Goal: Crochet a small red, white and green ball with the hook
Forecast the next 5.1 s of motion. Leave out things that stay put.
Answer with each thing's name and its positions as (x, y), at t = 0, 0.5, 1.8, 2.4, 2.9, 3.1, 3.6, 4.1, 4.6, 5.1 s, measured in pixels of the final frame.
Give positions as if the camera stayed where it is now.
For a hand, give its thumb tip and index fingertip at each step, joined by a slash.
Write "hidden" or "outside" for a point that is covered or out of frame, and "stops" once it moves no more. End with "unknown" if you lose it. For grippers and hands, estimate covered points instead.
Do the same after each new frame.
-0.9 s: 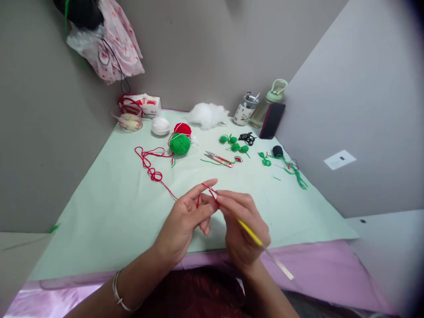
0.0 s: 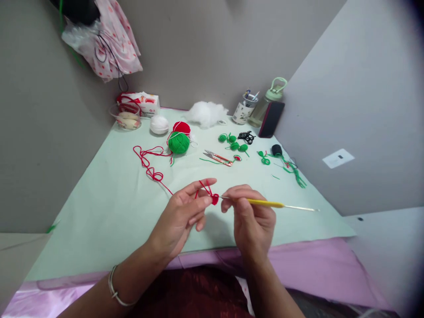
yellow-handled crochet hook: (264, 203) (255, 224) (256, 204) (251, 206) (242, 217) (244, 209) (243, 207) (242, 205) (244, 213) (237, 220)
small red crochet piece with trailing yarn: (215, 199) (214, 201) (216, 199) (218, 201) (212, 202) (215, 203) (217, 201) (216, 197) (212, 194) (214, 185)
left hand: (218, 196)/(218, 182) (217, 195)/(219, 183) (219, 198)/(211, 175) (219, 200)/(216, 182) (219, 207)/(212, 178) (212, 204)/(212, 180) (205, 197)/(207, 178) (208, 192)/(205, 177) (220, 197)/(210, 177) (216, 183)/(207, 163)
right hand: (239, 197)/(228, 199) (227, 204)/(217, 198) (232, 198)/(223, 197) (228, 197)/(221, 197) (213, 203)/(214, 200) (215, 200)/(216, 198) (215, 202)/(223, 202) (214, 196)/(224, 198) (215, 196)/(219, 199) (216, 199)/(212, 189)

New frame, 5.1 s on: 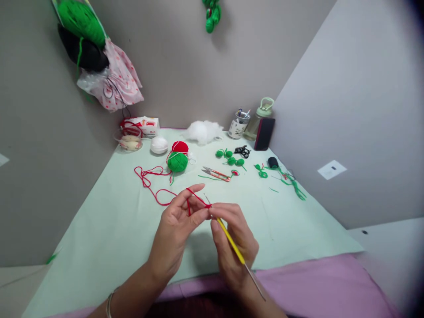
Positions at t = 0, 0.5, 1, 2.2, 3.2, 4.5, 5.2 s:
yellow-handled crochet hook: (233, 244) (242, 176) (234, 165) (231, 170) (226, 170) (209, 213) (225, 176)
small red crochet piece with trailing yarn: (209, 208) (212, 187) (202, 172) (193, 179) stops
left hand: (210, 206)/(202, 186) (212, 180)/(204, 162) (204, 169)/(202, 161) (192, 174)/(195, 165) (192, 174)/(192, 166) (191, 177)/(188, 166) (195, 178)/(196, 169)
right hand: (212, 221)/(207, 212) (229, 178)/(219, 181) (214, 166)/(209, 165) (220, 171)/(210, 173) (213, 173)/(205, 173) (196, 194)/(183, 181) (203, 178)/(195, 173)

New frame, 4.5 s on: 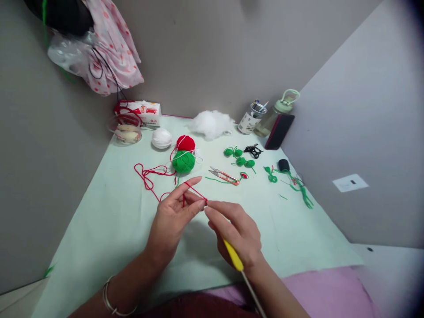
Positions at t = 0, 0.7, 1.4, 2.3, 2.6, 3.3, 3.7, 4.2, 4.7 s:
yellow-handled crochet hook: (235, 258) (254, 208) (249, 198) (247, 199) (240, 247) (228, 243) (251, 205) (249, 210) (254, 203)
small red crochet piece with trailing yarn: (205, 202) (210, 203) (207, 204) (211, 208) (209, 208) (208, 202) (206, 207) (211, 209) (211, 214)
left hand: (207, 198)/(201, 178) (213, 201)/(212, 185) (210, 199)/(209, 186) (211, 203)/(213, 185) (209, 203)/(206, 181) (210, 201)/(209, 187) (210, 201)/(206, 184) (212, 203)/(206, 182) (210, 206)/(213, 188)
right hand: (213, 220)/(201, 210) (223, 202)/(216, 199) (234, 196)/(226, 197) (232, 199)/(221, 200) (214, 219)/(204, 211) (215, 215)/(203, 207) (231, 202)/(221, 203) (224, 204)/(214, 203) (238, 202)/(226, 205)

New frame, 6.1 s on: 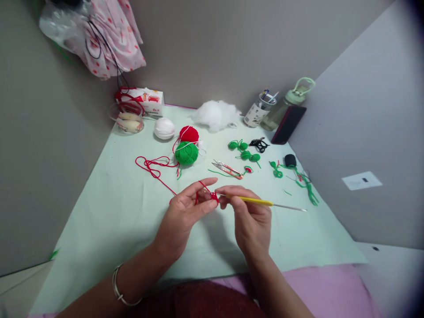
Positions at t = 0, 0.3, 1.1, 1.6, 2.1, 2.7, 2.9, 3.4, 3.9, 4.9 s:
yellow-handled crochet hook: (258, 201) (232, 238) (250, 193) (264, 211) (265, 217) (266, 208) (257, 197) (264, 210) (257, 227) (261, 202)
left hand: (218, 198)/(216, 179) (217, 194)/(218, 183) (214, 196)/(214, 181) (213, 195)/(211, 180) (214, 196)/(211, 179) (216, 203)/(213, 182) (214, 201)/(212, 181) (210, 199)/(214, 181) (201, 198)/(212, 180) (211, 194)/(209, 176)
right hand: (233, 194)/(225, 193) (219, 208)/(210, 199) (236, 190)/(228, 190) (237, 202)/(227, 198) (232, 206)/(225, 200) (238, 199)/(231, 197) (242, 195)/(232, 196) (235, 204)/(226, 200) (222, 209)/(211, 206) (242, 198)/(234, 196)

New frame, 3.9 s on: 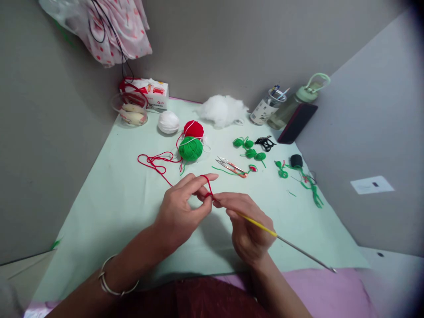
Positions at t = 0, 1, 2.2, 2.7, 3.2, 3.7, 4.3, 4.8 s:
yellow-handled crochet hook: (265, 229) (270, 203) (258, 192) (250, 207) (243, 200) (241, 207) (235, 202) (230, 198)
small red crochet piece with trailing yarn: (212, 197) (216, 197) (216, 204) (218, 195) (216, 194) (210, 192) (206, 188) (206, 194)
left hand: (205, 195)/(217, 178) (217, 192)/(214, 173) (220, 204)/(233, 187) (228, 200)/(216, 174) (221, 198)/(214, 177) (207, 193)/(210, 201) (207, 184)/(200, 195) (199, 181)/(189, 196)
right hand: (227, 208)/(217, 205) (249, 198)/(242, 196) (253, 188)/(244, 193) (224, 197)/(220, 193) (216, 198)/(217, 190) (212, 195)/(213, 194) (210, 187)/(211, 191) (202, 192)/(209, 195)

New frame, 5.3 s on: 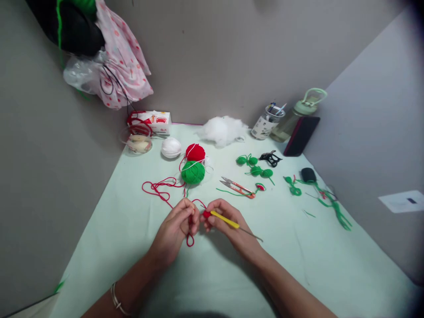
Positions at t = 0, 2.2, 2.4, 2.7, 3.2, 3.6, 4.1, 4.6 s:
yellow-handled crochet hook: (228, 221) (185, 234) (187, 233) (186, 233) (186, 239) (187, 245) hidden hidden
small red crochet piece with trailing yarn: (207, 215) (195, 216) (197, 216) (197, 217) (201, 218) (201, 216) (200, 219) (205, 224)
left hand: (196, 207)/(191, 218) (197, 216)/(192, 212) (197, 214)/(193, 213) (198, 212)/(195, 213) (199, 221)/(201, 223) (206, 221)/(201, 224) (204, 221)/(198, 223) (205, 223)/(201, 224)

